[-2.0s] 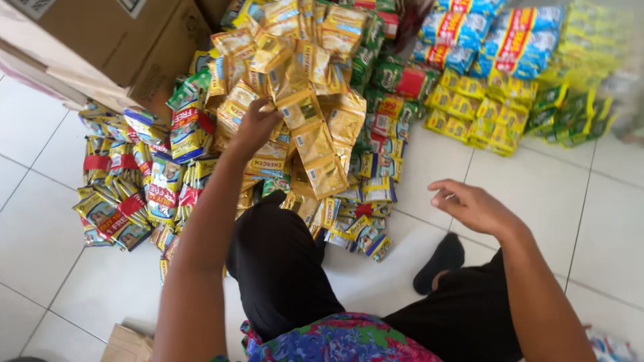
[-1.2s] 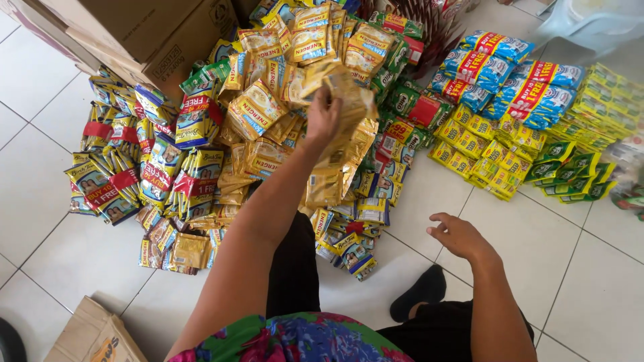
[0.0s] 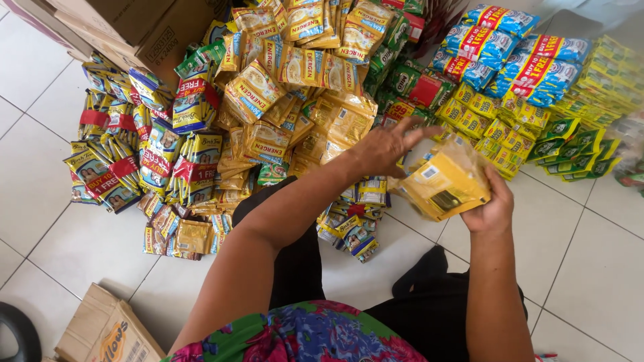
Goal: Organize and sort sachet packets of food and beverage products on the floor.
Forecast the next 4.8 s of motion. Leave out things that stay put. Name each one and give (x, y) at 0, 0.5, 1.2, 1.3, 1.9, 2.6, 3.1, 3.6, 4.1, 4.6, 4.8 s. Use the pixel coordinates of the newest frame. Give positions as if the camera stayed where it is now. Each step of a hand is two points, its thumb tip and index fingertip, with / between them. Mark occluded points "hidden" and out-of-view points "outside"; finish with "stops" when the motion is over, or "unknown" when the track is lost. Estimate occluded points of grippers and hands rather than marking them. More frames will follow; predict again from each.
gold Energen sachet strip: (443, 181) (454, 196) (425, 166) (432, 184) (451, 155) (418, 105) (385, 108) (377, 116) (375, 125) (433, 145) (443, 156)
left hand: (403, 178)/(437, 127) (443, 164)/(451, 160) (407, 146)/(411, 145) (408, 145)/(405, 135) (447, 148)/(453, 137) (397, 75)/(409, 75) (349, 49)/(367, 44) (329, 49)/(345, 43) (338, 58)/(348, 50) (411, 112)/(420, 109) (430, 139)/(438, 130)
right hand: (491, 166)/(475, 148) (472, 173)/(452, 170) (441, 187)/(432, 173) (461, 181)/(444, 170) (496, 170)/(462, 167) (414, 188)/(431, 159) (414, 188)/(415, 178) (415, 201)/(413, 191) (429, 202)/(417, 184) (467, 173)/(470, 162) (474, 159)/(477, 150)

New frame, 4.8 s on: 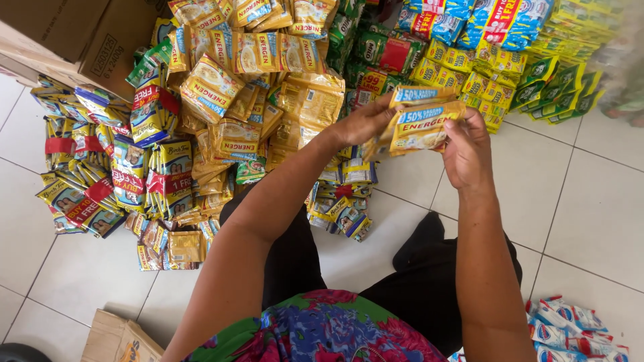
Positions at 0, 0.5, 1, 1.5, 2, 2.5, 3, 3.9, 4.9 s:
gold Energen sachet strip: (418, 123) (423, 128) (416, 132) (445, 118) (480, 108) (447, 140) (426, 122) (415, 123) (415, 123)
gold Energen sachet strip: (255, 52) (255, 52) (255, 52) (255, 52) (255, 52) (255, 52) (255, 52) (255, 52) (242, 56)
left hand: (402, 107)/(411, 94) (423, 133)/(412, 103) (426, 130)/(421, 115) (405, 130)/(385, 95) (431, 130)/(426, 124) (415, 141)/(407, 142) (412, 128)/(393, 127) (386, 118)/(381, 111) (288, 66)/(288, 70)
right hand: (449, 121)/(452, 111) (439, 124)/(459, 109) (410, 137)/(428, 120) (459, 128)/(461, 99) (536, 112)/(507, 95) (470, 159)/(470, 158) (444, 136)/(444, 136) (469, 129)/(463, 123) (351, 150)/(351, 143)

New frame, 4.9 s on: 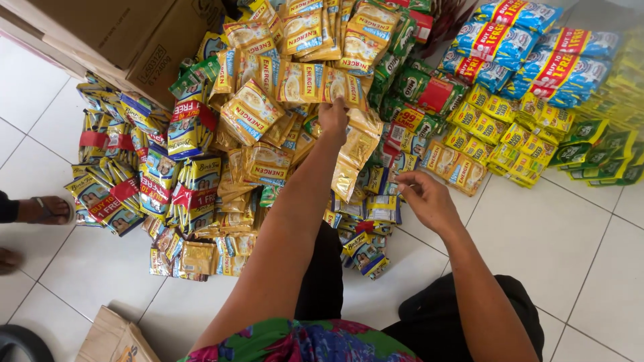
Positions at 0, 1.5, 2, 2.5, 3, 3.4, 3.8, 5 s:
gold Energen sachet strip: (302, 82) (500, 157) (476, 190) (483, 161) (467, 238) (423, 180) (449, 168) (416, 142)
left hand: (340, 95)/(339, 98) (438, 184)/(443, 171) (473, 186)/(469, 167) (467, 121)/(457, 111) (474, 192)/(470, 178) (415, 169)/(418, 161) (440, 152)/(437, 144) (398, 96)/(388, 89)
right hand: (399, 187)/(399, 179) (566, 153)/(556, 129) (516, 161)/(487, 158) (479, 165)/(450, 190) (455, 152)/(432, 135) (487, 162)/(475, 152) (520, 168)/(493, 141) (442, 163)/(393, 186)

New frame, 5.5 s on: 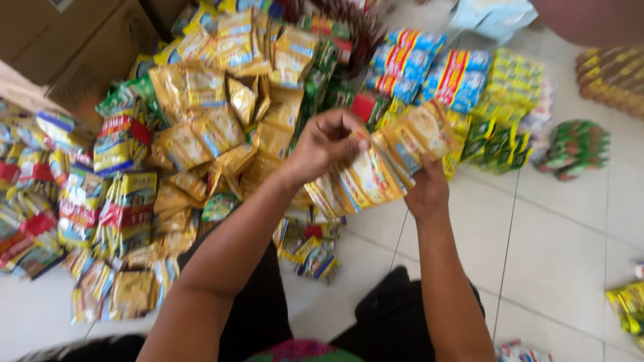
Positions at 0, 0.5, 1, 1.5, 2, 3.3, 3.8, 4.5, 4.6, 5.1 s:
gold Energen sachet strip: (382, 161) (380, 161) (394, 159) (490, 158) (456, 210) (454, 192) stops
gold Energen sachet strip: (324, 184) (324, 184) (324, 184) (324, 184) (324, 184) (324, 184) (324, 184) (303, 195) (300, 196) (294, 191)
left hand: (365, 143)/(359, 139) (384, 116)/(379, 113) (382, 125)/(356, 98) (447, 162)/(436, 148) (434, 210)/(413, 199) (412, 201)/(413, 187) (317, 189)/(310, 170) (275, 186)/(278, 165) (270, 180)/(273, 160) (285, 172)/(291, 162)
right hand: (426, 157)/(422, 137) (411, 165)/(394, 139) (408, 159)/(411, 136) (530, 157)/(505, 139) (469, 217)/(460, 217) (442, 206)/(454, 221) (395, 173)/(392, 170) (282, 218)/(278, 210) (287, 212)/(284, 208) (339, 181)/(331, 183)

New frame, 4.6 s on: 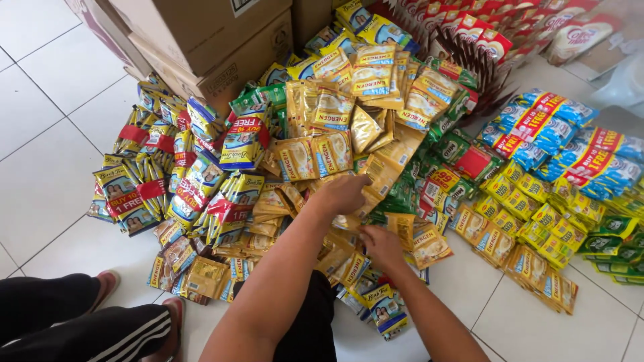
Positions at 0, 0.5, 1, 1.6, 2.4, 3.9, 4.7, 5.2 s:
gold Energen sachet strip: (377, 223) (375, 217) (469, 237) (481, 237) (494, 232) (462, 214) (465, 211) (459, 223)
left hand: (361, 199)/(368, 182) (377, 196)/(385, 189) (482, 213)/(477, 213) (503, 228)/(499, 210) (515, 225)/(514, 215) (459, 183)/(458, 179) (481, 167)/(470, 165) (459, 168)/(450, 163)
right hand: (361, 235)/(359, 229) (431, 221)/(422, 221) (549, 233)/(540, 228) (547, 242)/(530, 222) (536, 240)/(509, 232) (511, 214)/(512, 198) (511, 223)/(493, 215) (421, 248)/(396, 272)

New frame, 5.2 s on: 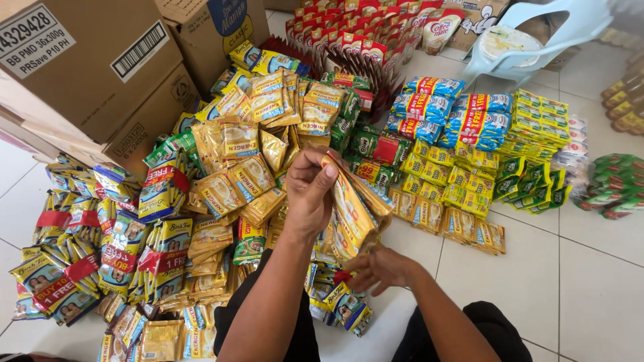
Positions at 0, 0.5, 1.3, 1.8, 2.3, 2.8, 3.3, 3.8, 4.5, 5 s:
gold Energen sachet strip: (354, 211) (390, 202) (382, 226) (447, 190) (445, 242) (413, 252) (411, 241) stops
long gold Energen sachet strip: (297, 191) (297, 191) (297, 191) (297, 191) (297, 191) (297, 191) (297, 191) (297, 191) (284, 230) (277, 244)
left hand: (333, 167)/(327, 165) (360, 182)/(354, 182) (386, 183)/(380, 184) (423, 227)/(374, 193) (424, 249)/(414, 245) (397, 256)/(390, 258) (393, 243)/(395, 255) (401, 229)/(401, 232) (264, 285)/(245, 278) (284, 279)/(276, 281)
right hand: (362, 246)/(349, 275) (421, 194)/(404, 181) (381, 233)/(394, 200) (482, 195)/(469, 179) (477, 257)/(478, 253) (432, 268)/(431, 269) (426, 257)/(428, 260) (458, 233)/(446, 233) (324, 278)/(322, 277) (319, 321)/(318, 291)

